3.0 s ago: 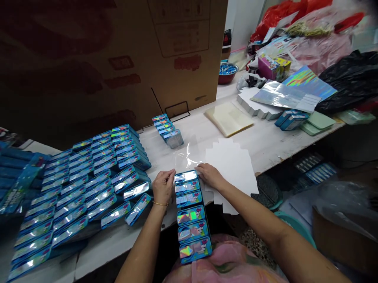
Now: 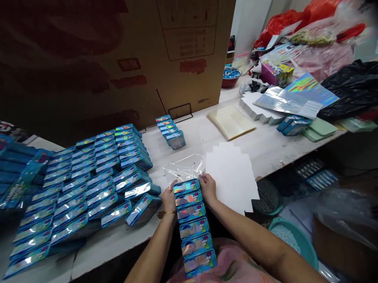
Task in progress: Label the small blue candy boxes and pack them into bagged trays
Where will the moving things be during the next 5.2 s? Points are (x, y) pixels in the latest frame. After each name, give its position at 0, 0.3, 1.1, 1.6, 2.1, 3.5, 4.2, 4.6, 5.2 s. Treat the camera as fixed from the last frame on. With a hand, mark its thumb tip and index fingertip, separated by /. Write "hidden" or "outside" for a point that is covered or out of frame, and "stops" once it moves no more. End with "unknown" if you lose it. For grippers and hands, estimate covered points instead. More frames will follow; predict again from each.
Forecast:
clear plastic bag: (185, 169) (181, 163) (184, 163) (184, 160) (188, 162) (191, 170) (191, 170) (191, 171) (190, 183)
left hand: (177, 184)/(179, 182) (179, 193)/(171, 182) (177, 177)/(179, 178) (177, 180)/(178, 182) (175, 182)/(177, 182) (177, 204)/(177, 211) (176, 215)/(179, 209) (177, 203)/(177, 206) (176, 227)/(175, 232)
right hand: (199, 178)/(198, 178) (206, 184)/(203, 176) (205, 180)/(202, 179) (204, 175)/(202, 178) (202, 182)/(197, 178) (207, 199)/(209, 203) (209, 206)/(211, 209) (207, 195)/(208, 199) (212, 215)/(213, 219)

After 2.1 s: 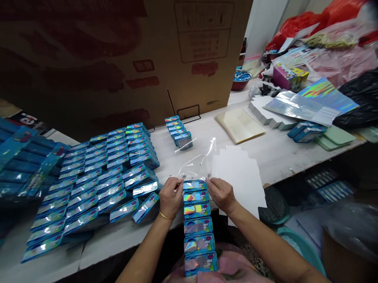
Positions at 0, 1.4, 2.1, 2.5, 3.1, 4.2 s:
clear plastic bag: (195, 163) (197, 172) (197, 171) (197, 173) (196, 184) (196, 193)
left hand: (181, 182)/(183, 183) (182, 204)/(181, 211) (181, 216)/(184, 210) (182, 203)/(182, 206) (180, 227)/(178, 232) (179, 230)/(180, 235)
right hand: (208, 184)/(203, 180) (212, 202)/(214, 206) (215, 209)/(216, 213) (212, 198)/(213, 202) (216, 219)/(218, 222) (191, 172)/(193, 165)

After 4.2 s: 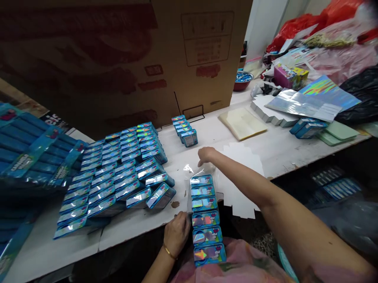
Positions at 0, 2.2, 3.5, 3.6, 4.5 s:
tray filled with blue candy boxes: (206, 219) (203, 209) (199, 185) (199, 187) (179, 243)
clear plastic bag: (202, 185) (202, 199) (200, 185) (200, 187) (184, 237)
right hand: (196, 165)/(199, 159) (220, 231)/(223, 237) (204, 158)/(204, 148) (200, 153)/(201, 148) unknown

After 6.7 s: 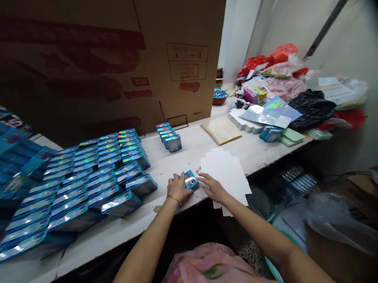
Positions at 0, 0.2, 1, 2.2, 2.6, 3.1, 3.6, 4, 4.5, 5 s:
small blue candy box: (190, 180) (182, 183) (137, 199) stops
stack of white cardboard tray blanks: (225, 176) (227, 178) (220, 168) (223, 170) stops
white and blue foldable cardboard tray: hidden hidden (220, 168) hidden (192, 184) (189, 185) (189, 187) (186, 178) stops
left hand: (194, 189)/(185, 172) (186, 192)/(175, 176) (154, 217)/(135, 210) (188, 221)/(190, 215) (178, 216)/(177, 203) (184, 213)/(187, 212) (188, 208)/(187, 210) (190, 198)/(187, 204) (191, 198)/(191, 201) (194, 195)/(191, 198)
right hand: (206, 188)/(198, 181) (221, 203)/(215, 187) (225, 192)/(218, 190) unknown

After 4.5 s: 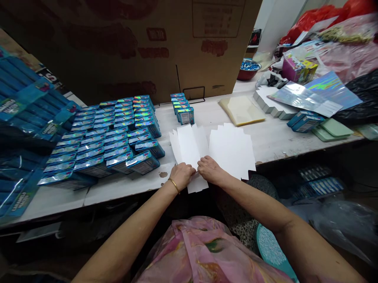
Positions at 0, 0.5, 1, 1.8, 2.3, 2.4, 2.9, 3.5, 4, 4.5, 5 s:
white and blue foldable cardboard tray: (191, 151) (191, 151) (191, 148) (188, 148) (188, 149) (188, 149) (190, 170) (187, 191) (187, 196) stops
left hand: (193, 172)/(193, 175) (196, 170)/(194, 172) (195, 169)/(195, 172) (193, 171)/(197, 170) (193, 172)/(194, 173) (187, 165)/(192, 165) (175, 157)/(166, 151) (172, 178)/(176, 163) (181, 165)/(180, 169) (178, 163)/(176, 161) (180, 157)/(179, 168)
right hand: (198, 169)/(201, 173) (204, 188)/(196, 175) (206, 168)/(201, 163) (205, 170)/(198, 156) (204, 167)/(195, 160) (197, 170)/(191, 165) (187, 202)/(187, 205) (199, 161)/(197, 155) (192, 164)/(190, 161) (191, 162)/(193, 152) (187, 160)/(186, 162)

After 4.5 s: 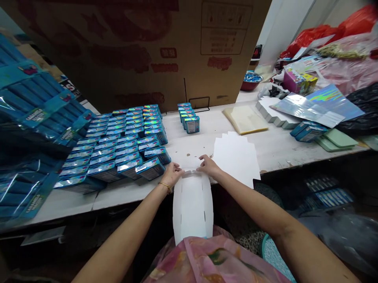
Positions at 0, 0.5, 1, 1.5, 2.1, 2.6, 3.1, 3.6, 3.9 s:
white and blue foldable cardboard tray: (193, 202) (191, 203) (191, 206) (190, 171) (190, 172) (207, 181) (200, 170) (191, 165) (189, 165)
left hand: (185, 170)/(182, 168) (187, 164)/(185, 175) (183, 176)/(183, 171) (191, 192)/(188, 178) (191, 186)/(187, 189) (189, 180)/(194, 179) (195, 181)/(194, 177) (198, 181)/(197, 182) (191, 151)/(190, 145)
right hand: (196, 169)/(198, 159) (193, 167)/(192, 169) (185, 174)/(183, 172) unknown

